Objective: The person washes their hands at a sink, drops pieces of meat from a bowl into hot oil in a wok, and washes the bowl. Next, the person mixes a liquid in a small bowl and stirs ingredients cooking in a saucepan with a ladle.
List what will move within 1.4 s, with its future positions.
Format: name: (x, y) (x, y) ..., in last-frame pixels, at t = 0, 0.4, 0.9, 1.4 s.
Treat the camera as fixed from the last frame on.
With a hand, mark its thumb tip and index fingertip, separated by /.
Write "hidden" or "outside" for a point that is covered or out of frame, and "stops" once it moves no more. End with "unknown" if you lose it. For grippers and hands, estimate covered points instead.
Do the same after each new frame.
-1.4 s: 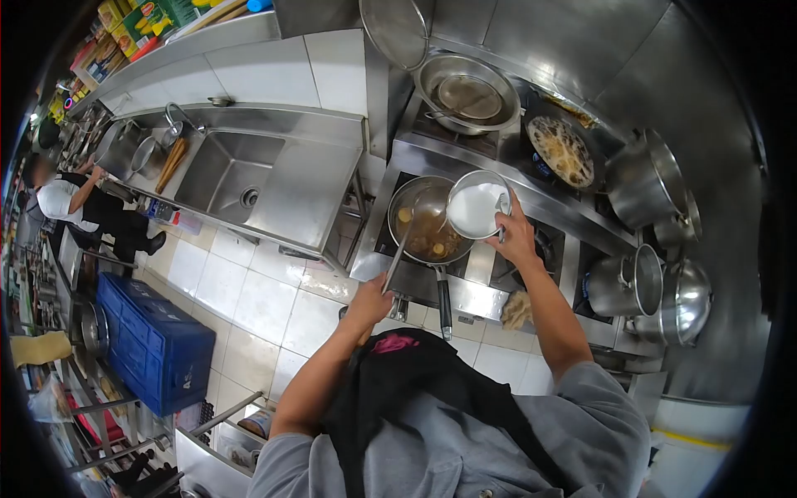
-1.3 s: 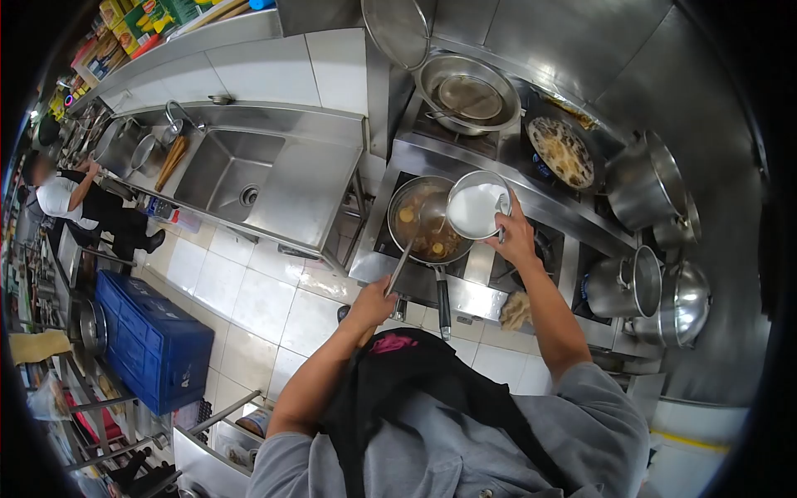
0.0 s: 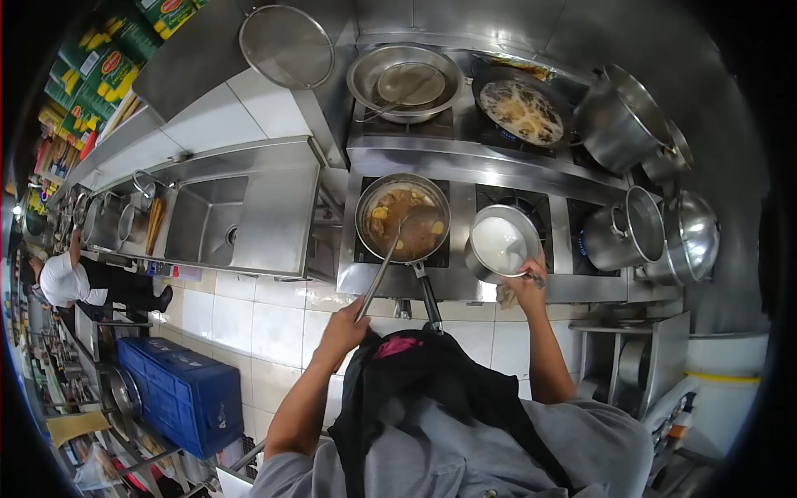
small steel bowl: (502, 243) (517, 256) (538, 293) (541, 335)
long-handled metal ladle: (387, 258) (384, 244) (341, 269) (351, 272)
metal fork: (523, 270) (537, 282) (550, 323) (548, 369)
left hand: (366, 314)/(361, 290) (363, 288)/(359, 264) (302, 311)/(307, 287) (322, 313)/(324, 290)
right hand: (498, 275)/(521, 271) (513, 285)/(534, 283) (528, 323)/(549, 324) (527, 364)/(547, 368)

